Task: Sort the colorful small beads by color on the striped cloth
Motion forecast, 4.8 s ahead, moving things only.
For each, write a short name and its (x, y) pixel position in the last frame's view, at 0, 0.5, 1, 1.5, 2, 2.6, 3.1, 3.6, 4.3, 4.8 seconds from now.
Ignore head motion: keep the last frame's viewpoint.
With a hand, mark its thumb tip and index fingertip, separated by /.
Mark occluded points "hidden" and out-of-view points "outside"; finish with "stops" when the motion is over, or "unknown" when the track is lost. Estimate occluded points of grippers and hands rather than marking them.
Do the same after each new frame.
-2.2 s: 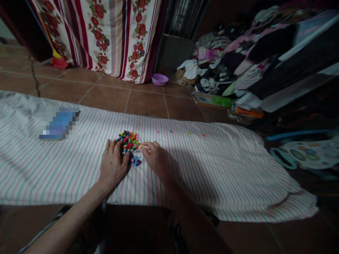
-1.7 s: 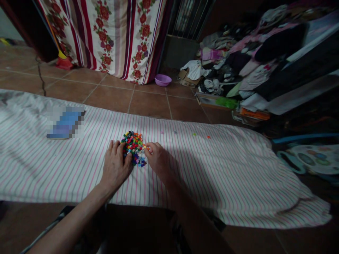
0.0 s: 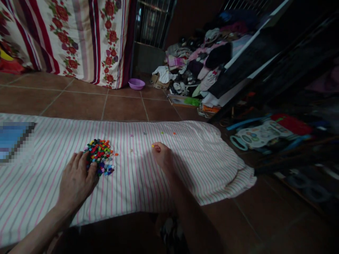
right hand: (156, 148)/(152, 147) (154, 150)/(151, 150) (154, 150)/(152, 149) (143, 147)/(141, 147) (116, 152)/(111, 151) (116, 151)/(111, 149) (112, 155)/(107, 153) (114, 154)/(108, 156) (116, 164)/(107, 163) (114, 168)/(107, 164)

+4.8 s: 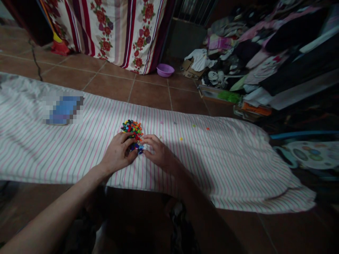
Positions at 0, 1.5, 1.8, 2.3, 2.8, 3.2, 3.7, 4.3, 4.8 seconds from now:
white bead: hidden (144, 148) (159, 140) (199, 139) (196, 142) stops
left hand: (136, 149)/(137, 142) (135, 142)/(136, 142) (133, 141)/(134, 141) (132, 141)/(134, 141) (133, 142)/(134, 142) (130, 142)/(132, 142) (128, 144)/(129, 143) (129, 143)/(132, 139) (125, 145)/(131, 144)
right hand: (145, 151)/(140, 145) (146, 150)/(143, 150) (162, 141)/(159, 140) (202, 142)/(198, 139) (199, 144)/(194, 141) (201, 145)/(196, 141) (203, 137)/(199, 133) (147, 142)/(141, 140) (145, 142)/(139, 140)

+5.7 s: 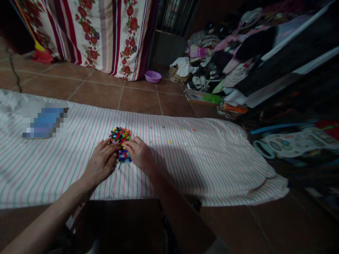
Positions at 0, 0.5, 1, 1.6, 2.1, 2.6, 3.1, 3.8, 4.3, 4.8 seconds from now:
red bead: hidden hidden hidden (131, 141) (196, 137) (199, 143) stops
left hand: (114, 154)/(120, 150) (110, 151)/(117, 144) (112, 153)/(118, 144) (112, 151)/(117, 145) (113, 152)/(116, 145) (114, 152)/(117, 146) (114, 152)/(117, 146) (112, 151)/(117, 145) (119, 169)/(113, 144) (115, 159)/(115, 144)
right hand: (125, 146)/(122, 145) (124, 147)/(121, 144) (122, 147)/(119, 146) (135, 143)/(132, 142) (198, 139)/(196, 137) (201, 146)/(197, 143) (200, 146)/(198, 142) (164, 139)/(158, 143) (135, 159)/(133, 158) (136, 160)/(134, 160)

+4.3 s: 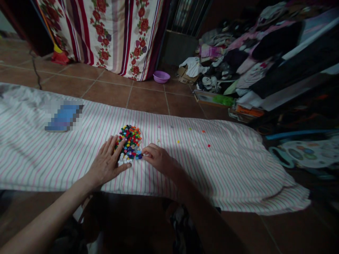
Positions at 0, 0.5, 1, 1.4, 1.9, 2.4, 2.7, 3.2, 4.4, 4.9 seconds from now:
black bead: hidden (142, 155) (163, 154) (160, 156) stops
dark blue bead: hidden hidden hidden hidden hidden hidden hidden (131, 154) (166, 151) (182, 157)
left hand: (128, 165)/(124, 141) (125, 155)/(126, 141) (127, 155)/(126, 139) (126, 155)/(124, 139) (115, 150)/(115, 140) (122, 151)/(121, 140) stops
right hand: (144, 157)/(142, 156) (145, 158)/(143, 157) (165, 157)/(164, 157) (162, 160)/(160, 159) (163, 154)/(161, 154) (140, 155)/(137, 156) (139, 151)/(135, 152) (132, 155)/(129, 154) (168, 153)/(166, 152) (184, 160)/(183, 158)

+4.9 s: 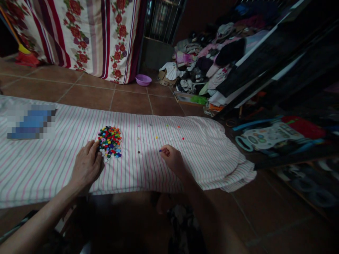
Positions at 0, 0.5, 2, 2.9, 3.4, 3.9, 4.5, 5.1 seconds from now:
green bead: hidden hidden hidden hidden hidden (112, 156) (173, 146) (175, 150)
right hand: (162, 153)/(161, 152) (161, 154)/(159, 153) (123, 156)/(120, 157) (107, 157)/(109, 157) (107, 157)/(110, 157) (112, 156)/(110, 155) (176, 148)/(173, 147) (178, 153)/(175, 152)

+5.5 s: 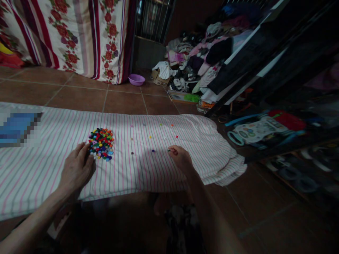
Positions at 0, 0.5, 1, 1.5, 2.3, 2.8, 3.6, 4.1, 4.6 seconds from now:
left hand: (91, 154)/(90, 144) (91, 154)/(91, 144) (90, 155)/(95, 146) stops
right hand: (172, 153)/(169, 150) (173, 148)/(170, 149) (138, 148)/(135, 149) (112, 150)/(106, 148) (100, 150)/(101, 151) (107, 147)/(103, 146) (107, 143)/(100, 140) (108, 139)/(103, 133) (100, 141)/(100, 141)

